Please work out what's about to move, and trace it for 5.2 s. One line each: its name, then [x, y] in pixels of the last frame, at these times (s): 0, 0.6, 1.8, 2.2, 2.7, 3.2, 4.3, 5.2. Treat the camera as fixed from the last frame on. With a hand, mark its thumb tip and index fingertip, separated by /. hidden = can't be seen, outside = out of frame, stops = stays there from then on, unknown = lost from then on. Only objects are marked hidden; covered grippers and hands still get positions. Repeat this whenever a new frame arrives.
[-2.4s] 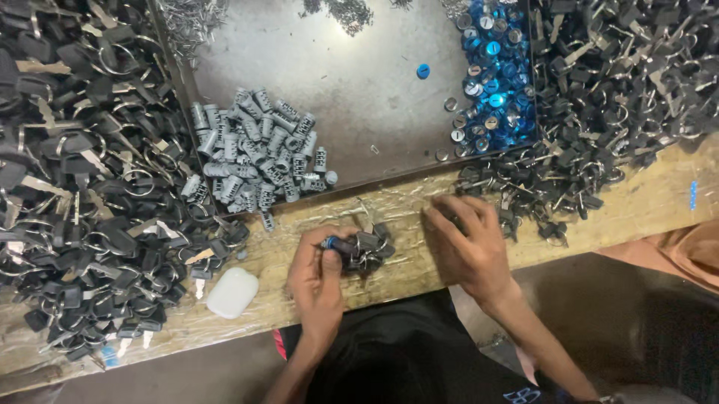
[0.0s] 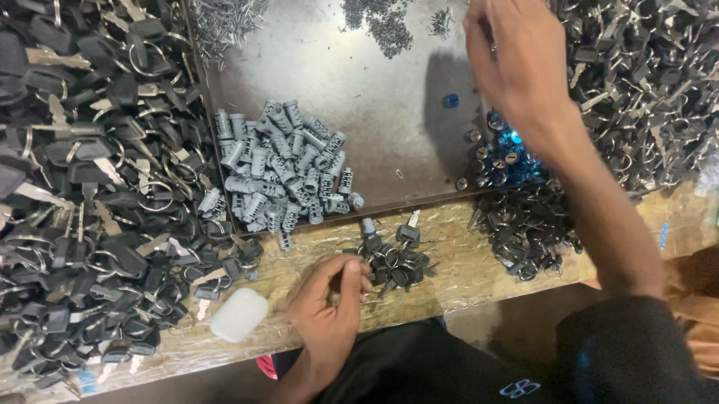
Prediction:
left hand: [357, 264]/[359, 258] [350, 262]/[352, 254] [392, 283]/[394, 286] [374, 269]/[375, 269] [367, 266]/[366, 264] [374, 272]/[384, 270] [362, 273]/[366, 270] [389, 284]/[398, 293]

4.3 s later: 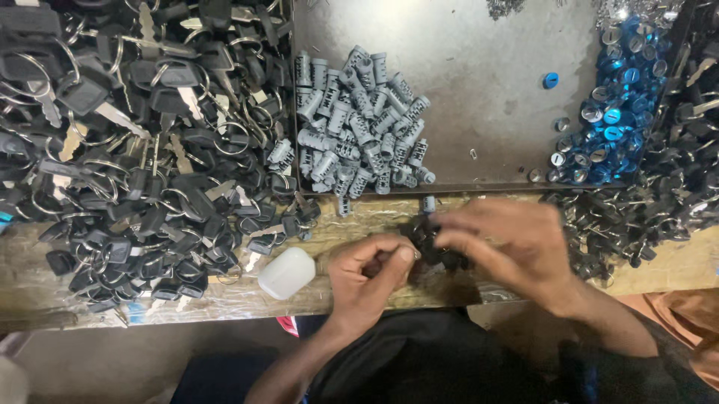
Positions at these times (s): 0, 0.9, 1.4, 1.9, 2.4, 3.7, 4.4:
grey lock cylinder: hidden [459, 273] [451, 269] [450, 266] [450, 269] [391, 246] [415, 324]
blue lock cap: [550, 81] [550, 81] [550, 81] [550, 81] [550, 81] [538, 115] hidden
left hand: [407, 251]/[411, 249] [440, 268]/[446, 278] [434, 269]/[437, 273] [429, 262]/[431, 265] [436, 266]/[432, 268] [385, 244]/[383, 233] [414, 307]/[412, 291]
right hand: [440, 233]/[434, 208] [464, 280]/[469, 258] [450, 270]/[461, 249] [454, 270]/[467, 250] [454, 271]/[469, 254] [527, 122]/[540, 114] [419, 335]/[428, 302]

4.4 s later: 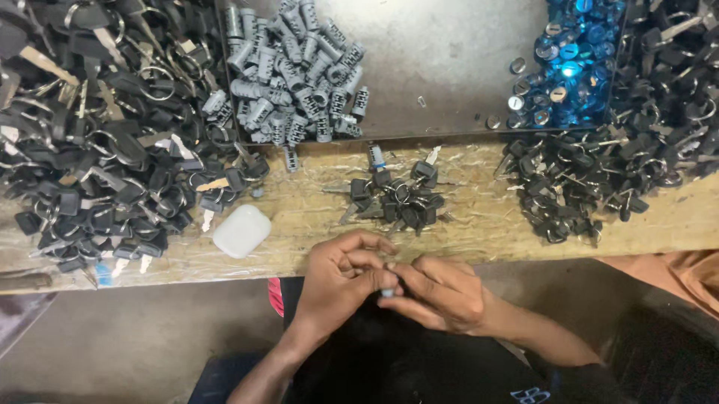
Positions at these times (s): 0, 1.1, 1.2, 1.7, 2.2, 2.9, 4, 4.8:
bunch of black-headed keys: [399, 200] [412, 216] [411, 221] [399, 233] [410, 195] stops
grey lock cylinder: [388, 291] [357, 225] [365, 233] [381, 204] [372, 189] [366, 182] stops
blue lock cap: hidden [361, 225] [368, 233] [384, 205] [379, 191] [378, 183] stops
left hand: [388, 275]/[388, 260] [358, 232]/[363, 216] [355, 237]/[368, 218] [365, 220]/[379, 199] [367, 204]/[366, 189] [347, 200]/[354, 199] [393, 224]/[397, 227] [371, 210]/[371, 211]
right hand: [393, 302]/[398, 266] [403, 243]/[414, 235] [401, 245]/[409, 233] [398, 221]/[405, 212] outside [411, 5]/outside [415, 225]/[409, 225] [366, 18]/[315, 5]

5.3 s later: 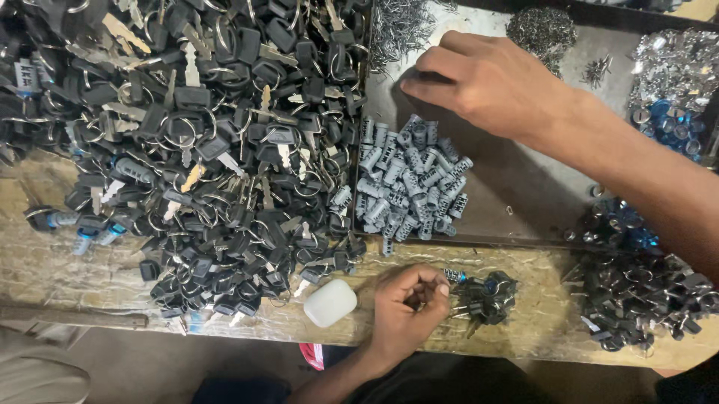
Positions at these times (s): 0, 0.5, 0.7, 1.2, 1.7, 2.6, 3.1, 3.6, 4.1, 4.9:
grey lock cylinder: hidden hidden hidden hidden hidden [463, 310] [449, 308] [458, 298] [429, 294] [429, 283]
blue lock cap: hidden hidden hidden hidden hidden hidden hidden hidden [585, 194] [524, 175]
left hand: [446, 290]/[443, 291] [442, 277]/[445, 274] [466, 295]/[476, 294] [450, 297]/[459, 294] [443, 293]/[447, 294] [445, 307]/[454, 319] [438, 302]/[433, 308] [451, 294]/[447, 289] [426, 292]/[426, 289] [427, 285]/[426, 279]
right hand: [434, 92]/[392, 77] [473, 238]/[482, 231] [485, 305]/[497, 306] [475, 314]/[484, 311] [484, 243]/[483, 226] [470, 321]/[475, 299] [459, 315]/[464, 299] [470, 310]/[482, 300] [580, 208]/[587, 202] [518, 184]/[533, 168]

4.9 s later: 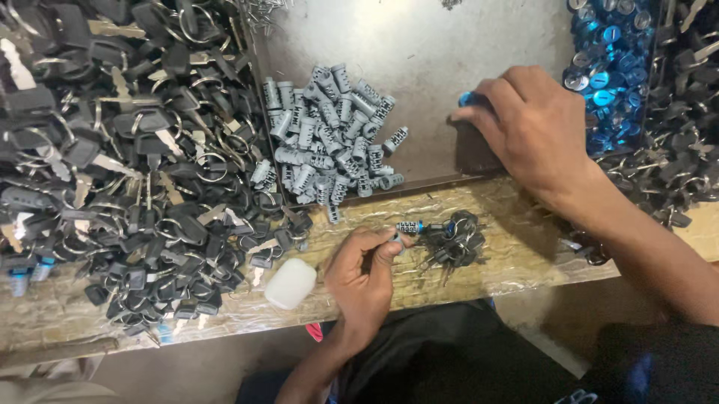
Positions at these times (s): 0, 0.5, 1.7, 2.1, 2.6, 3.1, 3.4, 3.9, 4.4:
bunch of black-headed keys: [453, 241] [453, 241] [453, 241] [492, 215] [473, 221] [475, 226] [470, 249] [460, 232] [456, 230]
grey lock cylinder: [409, 227] [409, 227] [409, 227] [507, 266] hidden hidden hidden hidden hidden
grey lock cylinder: [397, 239] [416, 259] [390, 254] [439, 253] [462, 252] [448, 264] [439, 271] [438, 243] [409, 211]
blue lock cap: [420, 227] [420, 227] [420, 227] [512, 255] hidden hidden hidden hidden hidden
blue lock cap: [465, 100] [466, 220] [393, 252] [441, 252] [464, 251] [451, 263] [443, 272] [441, 244] [419, 215]
left hand: [395, 241]/[393, 236] [413, 256]/[411, 253] [392, 255]/[393, 239] [445, 246]/[447, 237] [459, 241]/[463, 232] [448, 245]/[453, 232] [427, 271]/[436, 251] [431, 247]/[434, 224] [403, 234]/[402, 223]
right hand: [463, 112]/[472, 90] [465, 208]/[472, 203] [486, 246]/[459, 223] [528, 220]/[521, 221] [506, 237]/[489, 227] [503, 250]/[485, 240] [486, 263]/[473, 260] [462, 229]/[451, 217] [564, 1]/outside

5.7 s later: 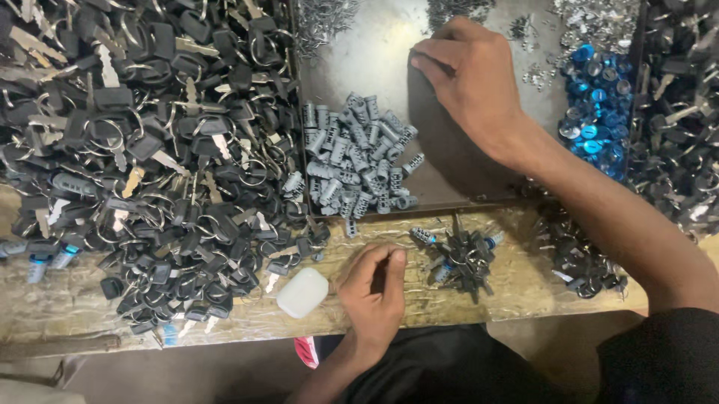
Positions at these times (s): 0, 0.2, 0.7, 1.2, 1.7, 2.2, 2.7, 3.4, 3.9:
left hand: [400, 252]/[399, 249] [395, 254]/[397, 255] [390, 244]/[391, 249] [403, 236]/[401, 240] [434, 243]/[433, 239] [442, 244]/[442, 244] [434, 269]/[430, 268] [410, 272]/[409, 271] [411, 273]/[411, 272]
right hand: [410, 56]/[408, 44] [410, 55]/[409, 50] [399, 48]/[399, 43] [405, 40]/[384, 31] [483, 230]/[476, 226] [464, 227]/[457, 224] [456, 253]/[453, 245] [517, 86]/[512, 71] [519, 95]/[516, 83]

